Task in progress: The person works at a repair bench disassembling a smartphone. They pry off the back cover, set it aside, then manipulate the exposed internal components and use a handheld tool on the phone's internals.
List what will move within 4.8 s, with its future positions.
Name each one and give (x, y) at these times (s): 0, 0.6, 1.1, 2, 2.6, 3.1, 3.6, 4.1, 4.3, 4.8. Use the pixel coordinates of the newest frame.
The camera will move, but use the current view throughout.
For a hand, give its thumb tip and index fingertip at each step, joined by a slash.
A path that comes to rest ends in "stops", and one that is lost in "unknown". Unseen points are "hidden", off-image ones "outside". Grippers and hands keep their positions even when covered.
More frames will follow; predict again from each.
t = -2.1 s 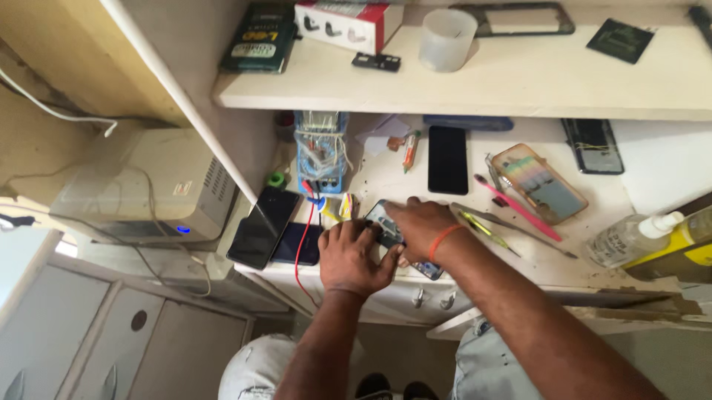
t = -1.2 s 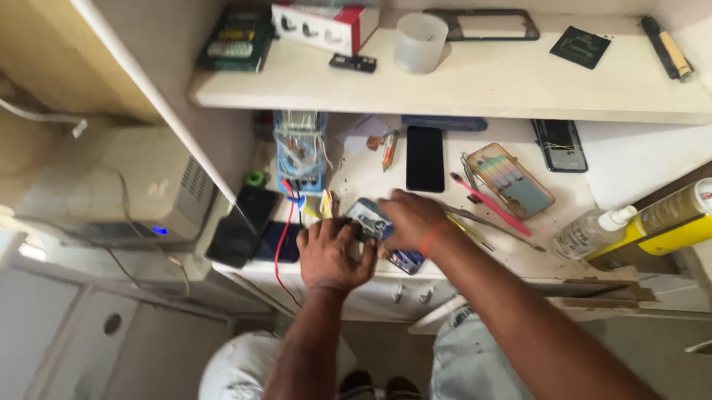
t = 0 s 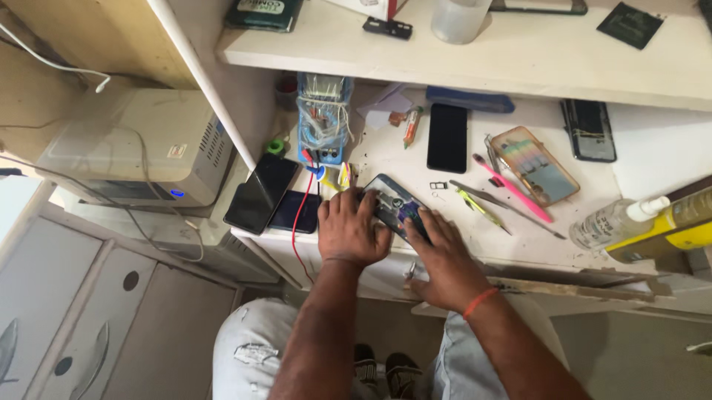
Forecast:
opened smartphone with grey inner frame: (400, 209) (413, 211) (413, 215) (422, 207) (433, 208) (420, 193) (422, 206) (417, 208) (411, 209) (430, 213)
left hand: (382, 228)/(374, 192) (381, 215)/(373, 179) (379, 213)/(368, 199) (398, 222)/(372, 196) (387, 218)/(375, 211) (380, 211)/(366, 207) (379, 212)/(369, 205) (379, 213)/(370, 205) (384, 215)/(374, 207) (385, 222)/(375, 212)
right hand: (407, 286)/(406, 220) (444, 222)/(438, 207) (427, 222)/(431, 208) (435, 203)/(437, 193) (450, 191)/(459, 168) (452, 195)/(464, 182) (438, 204)/(438, 193) (437, 205)/(426, 197) (414, 211)/(407, 202) (393, 211)/(389, 199)

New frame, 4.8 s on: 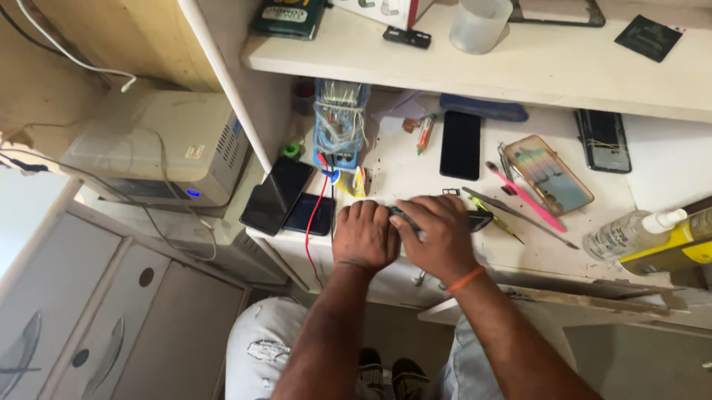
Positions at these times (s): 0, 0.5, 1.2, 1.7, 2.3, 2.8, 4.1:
opened smartphone with grey inner frame: (441, 219) (439, 219) (426, 217) (424, 215) (425, 214) (423, 210) (431, 205)
left hand: (396, 227)/(386, 217) (393, 223)/(380, 217) (385, 215)/(375, 214) (384, 214)/(372, 214) (384, 212)/(374, 211) (385, 212)/(373, 191) (396, 226)/(383, 205)
right hand: (405, 216)/(401, 205) (403, 217)/(395, 206) (459, 209)/(461, 200) (464, 200)/(464, 195) (450, 224)/(457, 200) (448, 216)/(459, 194) (433, 202)/(437, 195)

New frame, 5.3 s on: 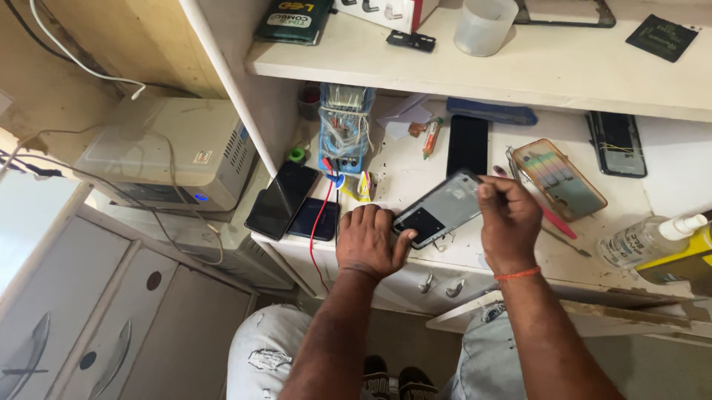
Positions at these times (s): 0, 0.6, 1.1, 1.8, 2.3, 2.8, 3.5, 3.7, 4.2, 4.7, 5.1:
opened smartphone with grey inner frame: (439, 210) (442, 208) (432, 220) (436, 219) (472, 199) (433, 221) (408, 235) (410, 236) (412, 238) (413, 239) (418, 247)
small SIM card tray: (457, 196) (457, 196) (457, 196) (457, 196) (457, 196) (457, 196) (457, 196) (457, 196) (456, 196) (465, 186) (438, 193)
left hand: (414, 233)/(390, 218) (408, 227)/(384, 218) (398, 224)/(383, 214) (402, 227)/(389, 214) (415, 231)/(391, 207) (406, 234)/(393, 215) (405, 224)/(380, 221) (404, 227)/(381, 220) (406, 232)/(386, 217) (407, 233)/(386, 218) (413, 244)/(393, 224)
right hand: (483, 189)/(483, 184) (473, 196)/(492, 185) (437, 221)/(443, 209) (415, 223)/(416, 214) (484, 190)/(493, 190) (450, 202)/(462, 185) (466, 192)/(464, 183) (474, 199)/(473, 190) (466, 203)/(467, 197) (461, 187)/(466, 184) (444, 191)/(442, 179)

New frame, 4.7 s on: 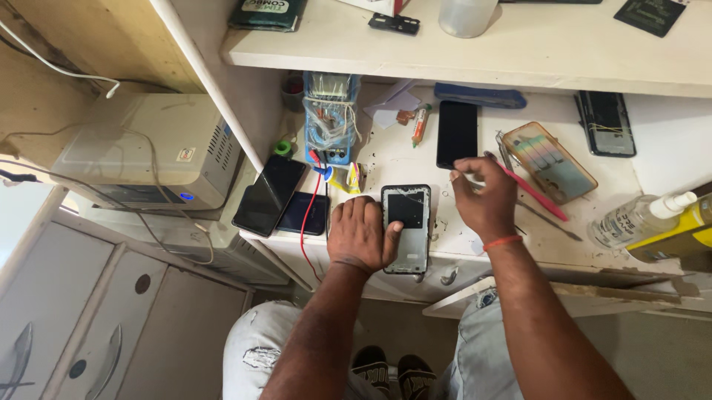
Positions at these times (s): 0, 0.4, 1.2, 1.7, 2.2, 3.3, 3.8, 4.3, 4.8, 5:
small SIM card tray: (456, 173) (429, 181) (415, 189) (412, 192) hidden hidden hidden hidden hidden hidden
left hand: (399, 223)/(378, 209) (406, 234)/(385, 215) stops
right hand: (452, 174)/(457, 171) (436, 179)/(432, 166) (424, 187)/(420, 181) (420, 192)/(415, 186) (417, 208)/(412, 190) (418, 207)/(415, 196) (417, 208)/(411, 197) (416, 208)/(409, 196) (415, 207)/(416, 188) (414, 207)/(416, 191)

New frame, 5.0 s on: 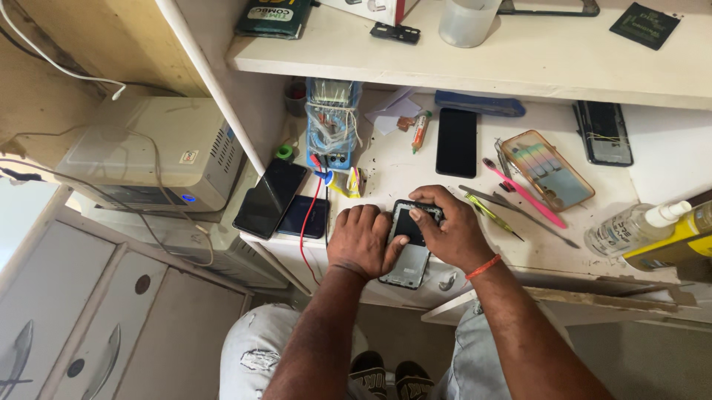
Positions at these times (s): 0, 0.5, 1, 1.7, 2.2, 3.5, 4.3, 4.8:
right hand: (413, 212)/(415, 196) (425, 216)/(417, 198) (422, 213)/(416, 202) (418, 211)/(420, 202) (419, 208)/(422, 204) (427, 200)/(432, 197) (417, 205)/(422, 202) (419, 207)/(423, 202)

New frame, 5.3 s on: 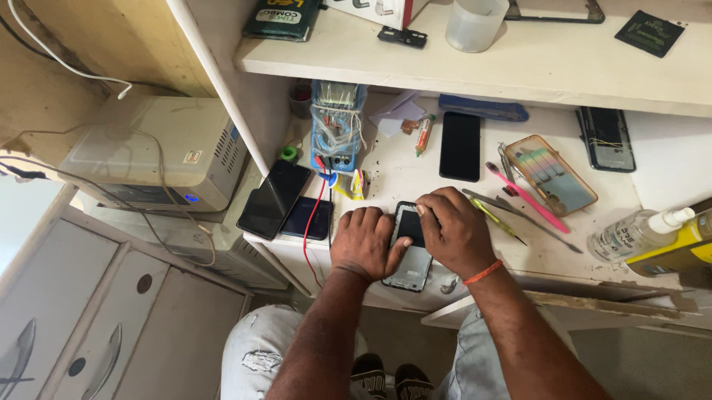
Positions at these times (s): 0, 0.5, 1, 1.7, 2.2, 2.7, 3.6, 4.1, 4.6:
left hand: (410, 241)/(388, 223) (410, 242)/(389, 225) (409, 242)/(387, 225) (408, 243)/(387, 225) (409, 243)/(388, 224) (409, 243)/(386, 225) (407, 239)/(384, 222) (391, 225)/(381, 222) (389, 228)/(381, 223)
right hand: (420, 207)/(420, 204) (423, 213)/(423, 205) (423, 210)/(423, 204) (429, 213)/(427, 200) (424, 220)/(425, 211) (422, 221)/(425, 210) (417, 223)/(424, 203) (432, 205)/(439, 183) (551, 174)/(534, 166)

